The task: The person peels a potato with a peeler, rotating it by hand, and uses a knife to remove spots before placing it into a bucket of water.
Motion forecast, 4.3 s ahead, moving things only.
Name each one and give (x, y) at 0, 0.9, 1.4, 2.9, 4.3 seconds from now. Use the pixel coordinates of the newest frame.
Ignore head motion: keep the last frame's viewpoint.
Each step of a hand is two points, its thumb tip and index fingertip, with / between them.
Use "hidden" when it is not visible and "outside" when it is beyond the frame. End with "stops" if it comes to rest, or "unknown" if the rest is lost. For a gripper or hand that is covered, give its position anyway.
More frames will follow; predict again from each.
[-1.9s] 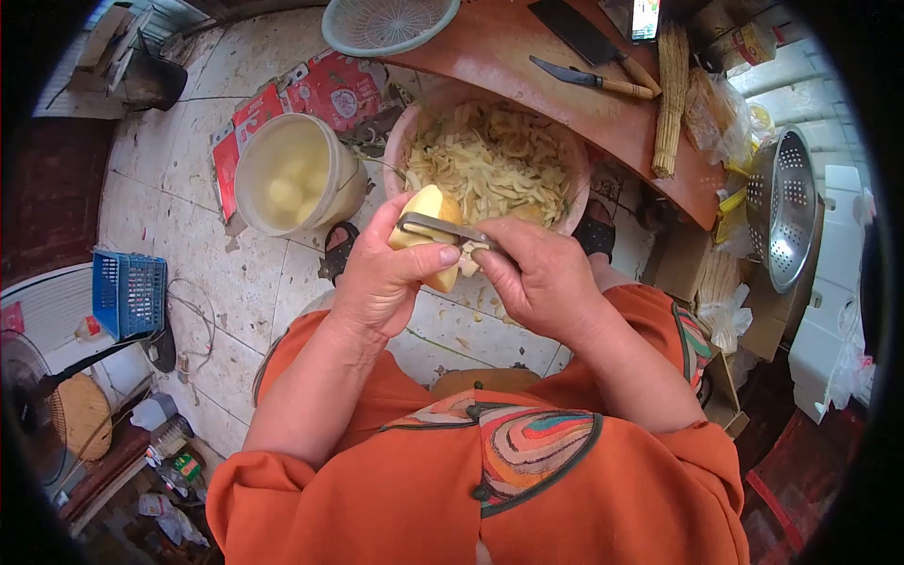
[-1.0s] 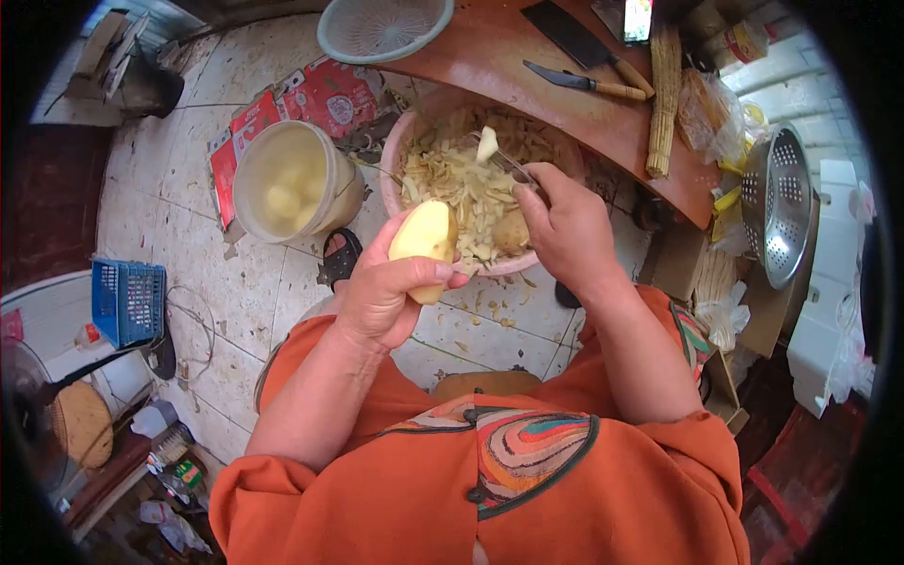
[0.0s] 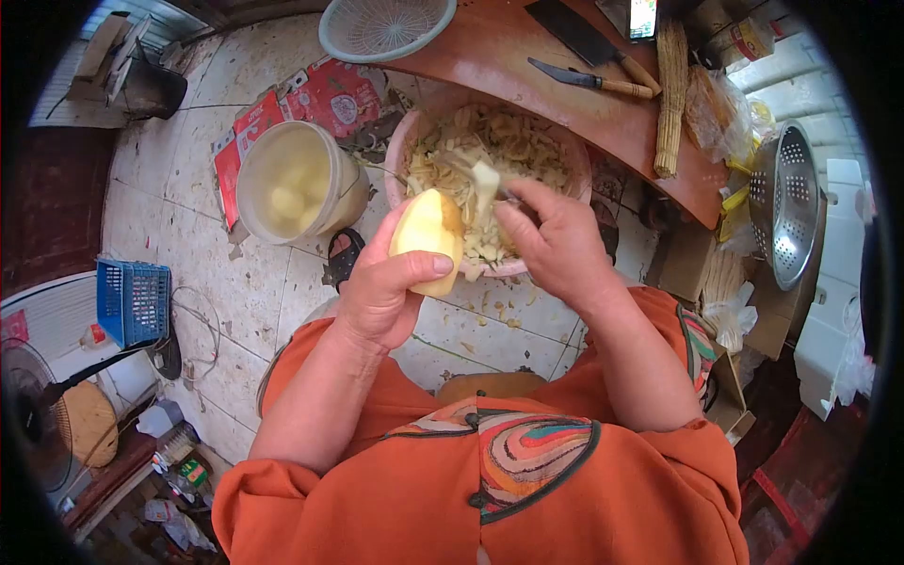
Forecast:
smaller yellow potato: (427, 240) (425, 239) (433, 240) (464, 263) (419, 242)
metal vegetable peeler: (477, 179) (452, 231) (475, 200) (493, 190) (468, 215)
left hand: (444, 258)/(440, 197) (443, 253)/(436, 206) (441, 258)/(441, 205) (428, 288)/(462, 214) (433, 266)/(406, 217)
right hand: (504, 206)/(507, 188) (486, 254)/(483, 227) (499, 232)/(501, 213) (508, 215)/(511, 199) (491, 245)/(494, 227)

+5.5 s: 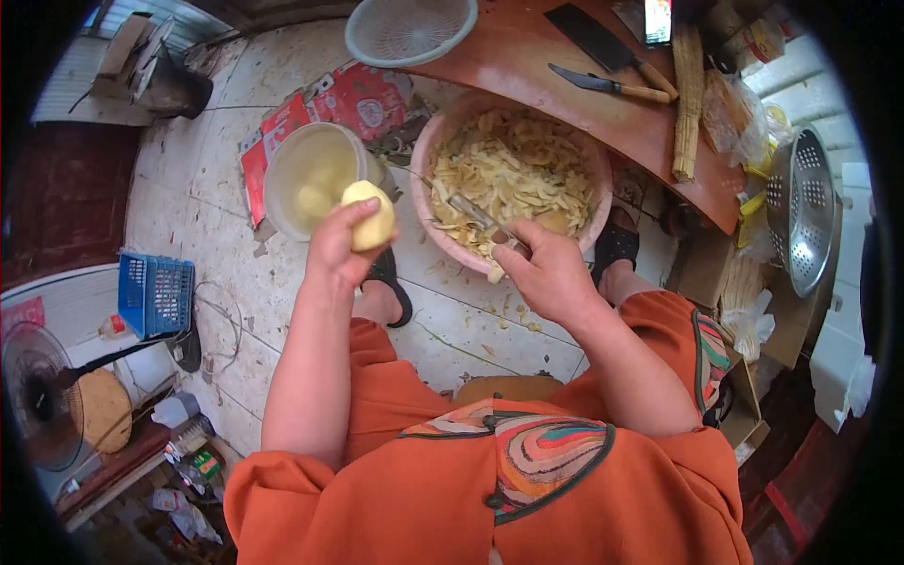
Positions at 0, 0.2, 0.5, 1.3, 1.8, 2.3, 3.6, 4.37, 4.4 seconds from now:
smaller yellow potato: (367, 215) (322, 207) (343, 195) stops
larger yellow potato: (551, 223) (551, 223) (551, 223) (551, 223) (536, 234) (524, 154) (467, 250) stops
metal vegetable peeler: (483, 220) (474, 232) (471, 239) (551, 220) (513, 227) (515, 127) (510, 203) (514, 204) (504, 212)
left hand: (374, 203)/(371, 193) (323, 197)/(322, 198) (315, 194)/(312, 202) (558, 366)/(556, 349) (542, 351)/(539, 334) (501, 306)/(499, 269) (482, 301)/(466, 205) (494, 297)/(464, 214) (493, 292)/(461, 212)
right hand: (500, 250)/(506, 242) (497, 265)/(503, 250) (493, 269)/(498, 248) (557, 246)/(565, 221) (536, 248)/(526, 210) (497, 173)/(517, 153) (525, 220)/(521, 195) (530, 231)/(540, 228) (525, 238)/(535, 234)

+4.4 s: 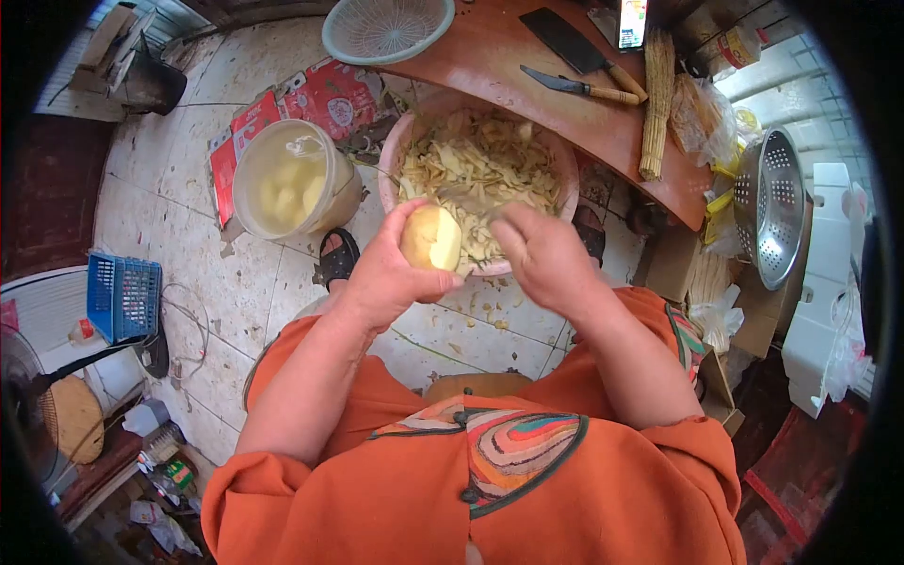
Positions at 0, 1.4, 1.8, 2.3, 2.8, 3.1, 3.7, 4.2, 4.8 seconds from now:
larger yellow potato: (431, 240) (421, 249) (422, 250) (426, 260) (426, 249) (420, 246) (415, 246) stops
metal vegetable peeler: (473, 206) (447, 230) (476, 189) (483, 188) (469, 205) (457, 201) (442, 224) (445, 218) (446, 227)
left hand: (462, 284)/(430, 207) (439, 261)/(432, 210) (442, 274)/(424, 203) (442, 292)/(440, 202) (445, 288)/(437, 208) (443, 267)/(430, 203) (451, 276)/(410, 205) (450, 283)/(416, 216) (443, 272)/(412, 215)
right hand: (494, 232)/(503, 228) (469, 254)/(475, 242) (497, 211)/(501, 213) (500, 208)/(507, 212) (482, 227)/(488, 219) (480, 226)/(485, 223) (468, 249)/(473, 242) (473, 239)/(478, 229) (466, 251)/(474, 243)

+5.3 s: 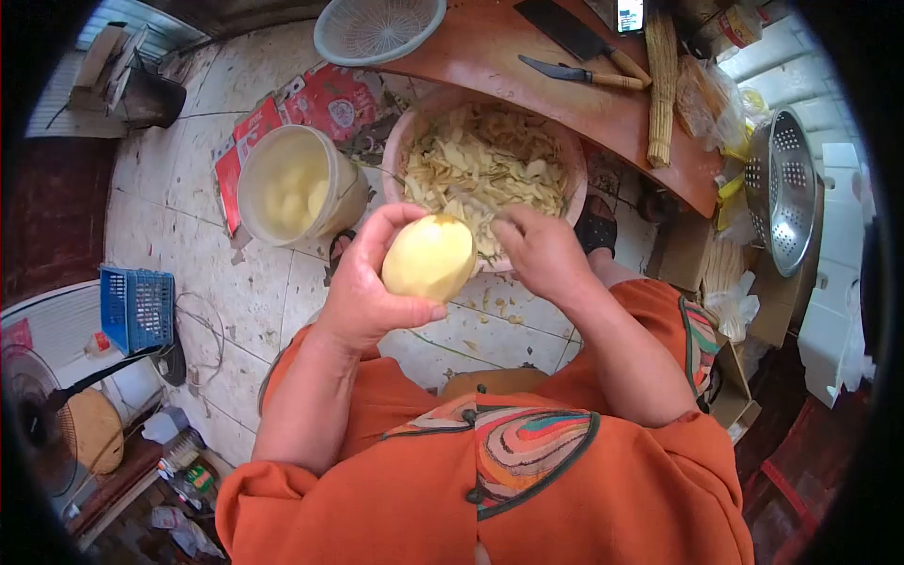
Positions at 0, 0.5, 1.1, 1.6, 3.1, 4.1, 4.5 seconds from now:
larger yellow potato: (428, 260) (426, 257) (427, 261) (420, 246) (414, 241) (404, 237) (420, 243)
metal vegetable peeler: (483, 209) (479, 211) (477, 204) (451, 210) (439, 238) (435, 245) (471, 188)
left hand: (448, 310)/(424, 214) (446, 302)/(418, 213) (431, 304)/(422, 205) (425, 257)/(410, 187) (428, 271)/(415, 198) (428, 264)/(407, 191) (452, 296)/(427, 198)
right hand: (491, 230)/(495, 226) (491, 232)/(499, 229) (489, 227)/(498, 225) (478, 234)/(483, 222) (467, 259)/(465, 241) (468, 256)/(466, 238) (491, 215)/(493, 206)

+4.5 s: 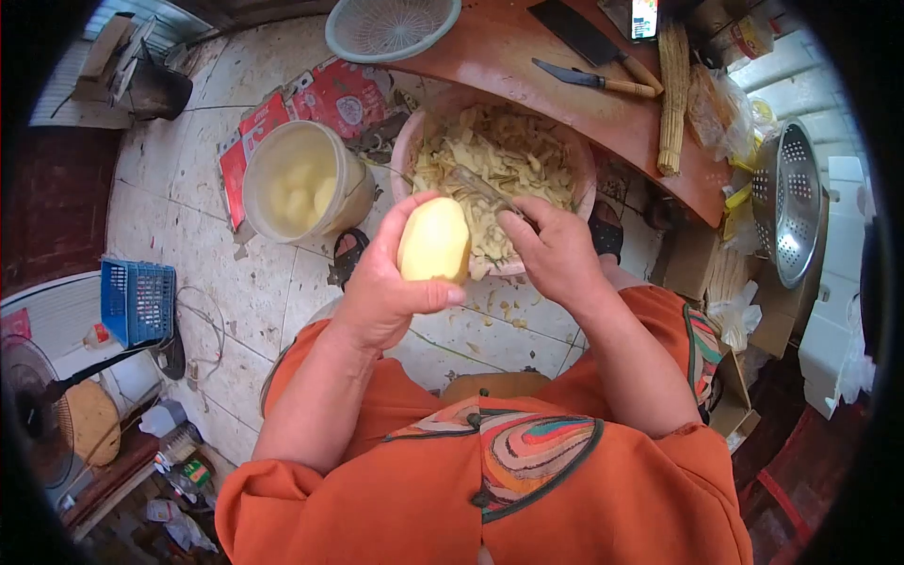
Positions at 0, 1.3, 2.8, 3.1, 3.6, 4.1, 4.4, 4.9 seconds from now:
larger yellow potato: (434, 246) (416, 251) (433, 245) (417, 232) (413, 233) (435, 250) (423, 233) (416, 232)
metal vegetable peeler: (484, 191) (448, 244) (490, 192) (447, 246) (447, 230) (493, 181) (445, 245) (469, 196)
left hand: (465, 302)/(441, 200) (439, 269)/(423, 207) (446, 283)/(438, 197) (444, 259)/(414, 185) (431, 258)/(406, 183) (452, 286)/(434, 197) (431, 258)/(414, 187) (415, 250)/(422, 188)
right hand: (504, 219)/(506, 210) (474, 264)/(477, 241) (508, 213)/(510, 213) (477, 265)/(477, 246) (472, 253)/(478, 241) (503, 210)/(507, 201) (473, 268)/(470, 246) (492, 228)/(494, 216)

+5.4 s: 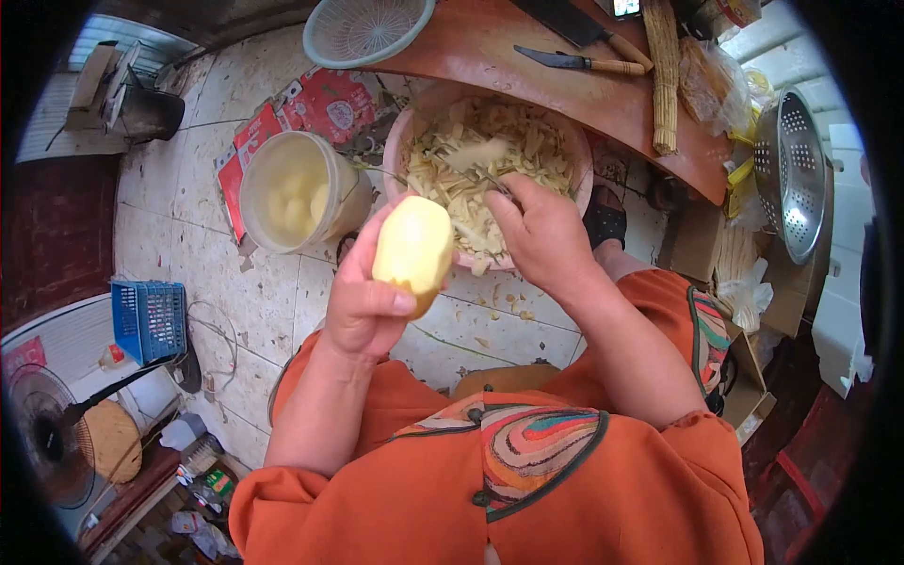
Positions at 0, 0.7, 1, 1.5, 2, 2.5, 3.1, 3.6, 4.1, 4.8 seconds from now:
larger yellow potato: (412, 254) (408, 257) (420, 258) (411, 216) (403, 230) (432, 275) (447, 268) (453, 243) (454, 237) (429, 218)
metal vegetable peeler: (489, 181) (483, 172) (464, 160) (464, 198) (454, 202) (495, 210) (488, 169) (507, 179) (504, 183) (500, 179)
left hand: (406, 302)/(421, 199) (364, 297)/(424, 194) (368, 273)/(432, 206) (399, 246)/(404, 179) (405, 225)/(408, 170) (462, 291)/(434, 216) (485, 286)/(454, 218) (483, 273)/(452, 209) (476, 266)/(436, 201) (461, 247)/(413, 183)
right hand: (491, 201)/(497, 195) (498, 199)/(504, 191) (476, 206)/(463, 202) (475, 216)/(453, 239) (484, 234)/(485, 219) (510, 224)/(526, 221) (513, 198)/(526, 198) (523, 187)/(537, 190) (528, 197)/(541, 198) (519, 199)/(531, 204)

